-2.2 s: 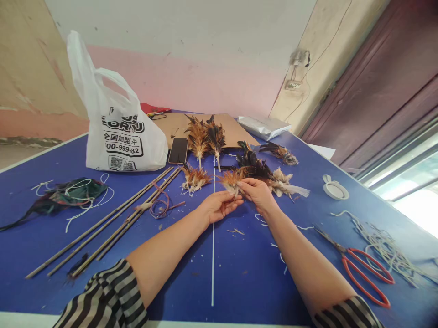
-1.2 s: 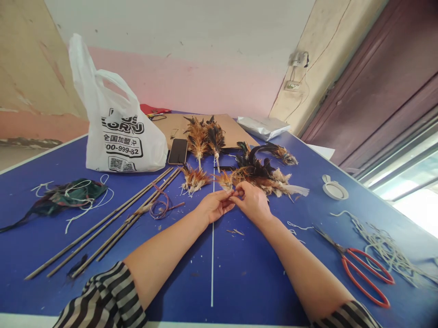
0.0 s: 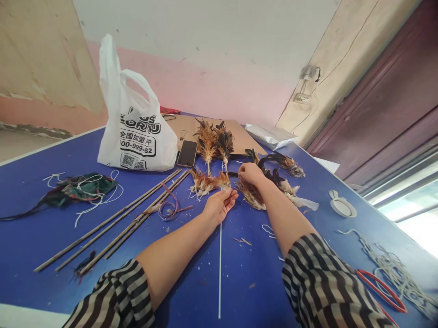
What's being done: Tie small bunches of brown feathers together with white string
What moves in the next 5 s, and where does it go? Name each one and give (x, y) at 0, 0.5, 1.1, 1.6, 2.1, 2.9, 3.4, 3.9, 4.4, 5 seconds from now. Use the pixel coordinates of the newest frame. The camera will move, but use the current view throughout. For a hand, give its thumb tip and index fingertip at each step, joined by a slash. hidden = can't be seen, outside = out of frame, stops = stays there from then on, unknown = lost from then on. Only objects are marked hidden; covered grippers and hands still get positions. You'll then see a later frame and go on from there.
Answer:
small bunch of brown feathers: (223, 181) (234, 189) (241, 191) (241, 190) (244, 188) (248, 195) (238, 190) stops
left hand: (231, 191)/(233, 190) (241, 198)/(242, 198) (245, 202)/(248, 202) (243, 200)/(243, 199) (248, 199)/(247, 199) (251, 211)/(253, 212) (242, 201)/(246, 200) (240, 197)/(242, 196) stops
right hand: (242, 174)/(240, 174) (264, 183)/(263, 184) (254, 207)/(248, 203) (249, 210)/(244, 205) (250, 199)/(250, 200) (252, 208)/(250, 207) (245, 211)/(245, 197) (249, 203)/(249, 199) (248, 204)/(248, 208) (248, 204)/(248, 207)

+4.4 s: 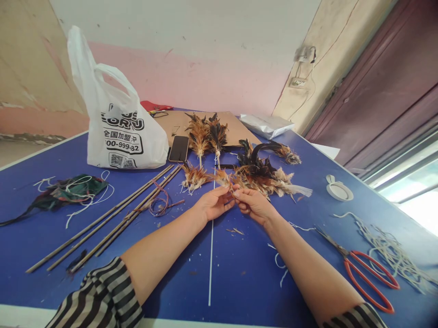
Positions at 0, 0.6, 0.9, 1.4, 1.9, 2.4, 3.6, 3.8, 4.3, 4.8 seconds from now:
small bunch of brown feathers: (225, 180) (224, 179) (216, 177) (226, 180) (224, 178) (220, 178) (225, 181) (224, 181) (229, 180) (233, 179)
left hand: (230, 188)/(231, 186) (229, 186)/(230, 184) (224, 184)/(225, 182) (233, 189)/(233, 189) (232, 188)/(232, 187) (228, 186)/(229, 185) (233, 191)/(234, 189) (232, 191)/(232, 190) (234, 192)/(235, 191) (238, 194)/(239, 195)
right hand: (236, 194)/(238, 198) (236, 194)/(237, 198) (245, 186)/(245, 188) (239, 190)/(237, 191) (239, 192)/(236, 191) (237, 194)/(235, 196) (239, 190)/(233, 188) (237, 195)/(231, 187) (240, 190)/(236, 187) (240, 192)/(235, 191)

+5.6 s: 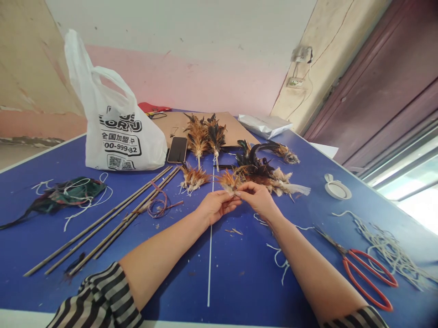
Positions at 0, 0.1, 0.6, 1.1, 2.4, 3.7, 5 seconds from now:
small bunch of brown feathers: (230, 182) (231, 182) (238, 183) (241, 184) (231, 184) (224, 179) (240, 193)
left hand: (234, 195)/(237, 193) (236, 196)/(238, 195) (239, 199)/(240, 200) (238, 200)/(240, 206) (236, 196)/(239, 196) (232, 190)/(233, 191) (243, 208)/(246, 208)
right hand: (238, 192)/(238, 192) (237, 193)/(238, 192) (238, 197)/(237, 195) (239, 194)/(237, 193) (238, 198)/(238, 178) (250, 190)/(248, 191) (255, 210)/(254, 211)

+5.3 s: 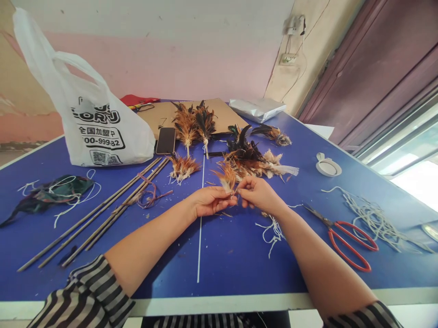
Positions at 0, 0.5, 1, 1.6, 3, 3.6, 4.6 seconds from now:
small bunch of brown feathers: (228, 179) (228, 179) (229, 180) (233, 181) (226, 176) (249, 201) (235, 175)
short piece of white string: (237, 194) (238, 196) (238, 197) (232, 197) (228, 192) (242, 207) (230, 188)
left hand: (230, 194)/(234, 193) (231, 195)/(233, 196) (231, 196)/(233, 198) (235, 199)/(233, 202) (224, 191)/(225, 195) (243, 210)/(238, 216) (232, 190)/(233, 192)
right hand: (240, 193)/(239, 192) (241, 191)/(241, 191) (239, 190)/(241, 190) (231, 192)/(230, 195) (236, 191)/(234, 195) (240, 198)/(239, 198) (233, 186)/(237, 194)

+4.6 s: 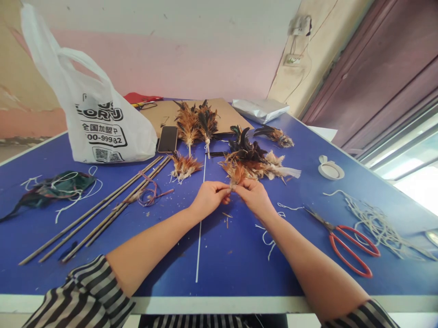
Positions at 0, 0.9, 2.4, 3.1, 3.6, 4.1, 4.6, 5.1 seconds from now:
small bunch of brown feathers: (236, 176) (223, 191) (227, 175) (233, 180) (231, 184) (227, 191) stops
short piece of white string: (231, 189) hidden (224, 187) (230, 192) (232, 194) (232, 203) (230, 198) (230, 199)
left hand: (232, 191)/(234, 193) (222, 196)/(224, 202) (227, 187)/(226, 189) (228, 193)/(226, 197) (230, 189)/(232, 193) (232, 204)/(231, 201) stops
right hand: (234, 186)/(238, 195) (229, 196)/(228, 201) (226, 184)/(227, 189) (230, 187)/(239, 191) (229, 192)/(237, 196) (239, 202)/(239, 208) (234, 192)/(231, 195) (234, 200)/(232, 202)

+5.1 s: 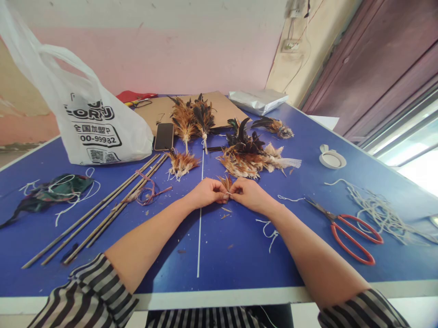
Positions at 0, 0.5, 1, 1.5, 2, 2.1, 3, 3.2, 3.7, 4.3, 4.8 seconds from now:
small bunch of brown feathers: (227, 185) (226, 186) (229, 187) (228, 187) (228, 189) (228, 190) (228, 193) (228, 194) (231, 194) (231, 186) (183, 161)
left hand: (230, 197)/(228, 197) (227, 198)/(227, 195) (226, 197)/(231, 198) (227, 195)/(232, 194) (226, 195)/(228, 197) (227, 196)/(227, 198) (221, 196)/(218, 196) (220, 195)/(217, 196) (215, 192)/(217, 190) (222, 190)/(220, 192) (185, 170)/(182, 173)
right hand: (233, 195)/(231, 196) (233, 197)/(228, 198) (233, 196)/(232, 200) (232, 196)/(228, 198) (232, 197)/(230, 197) (234, 197)/(231, 198) (240, 201)/(236, 202) (241, 201)/(237, 203) (244, 197)/(238, 195) (251, 176)/(249, 175) (248, 179)/(246, 178)

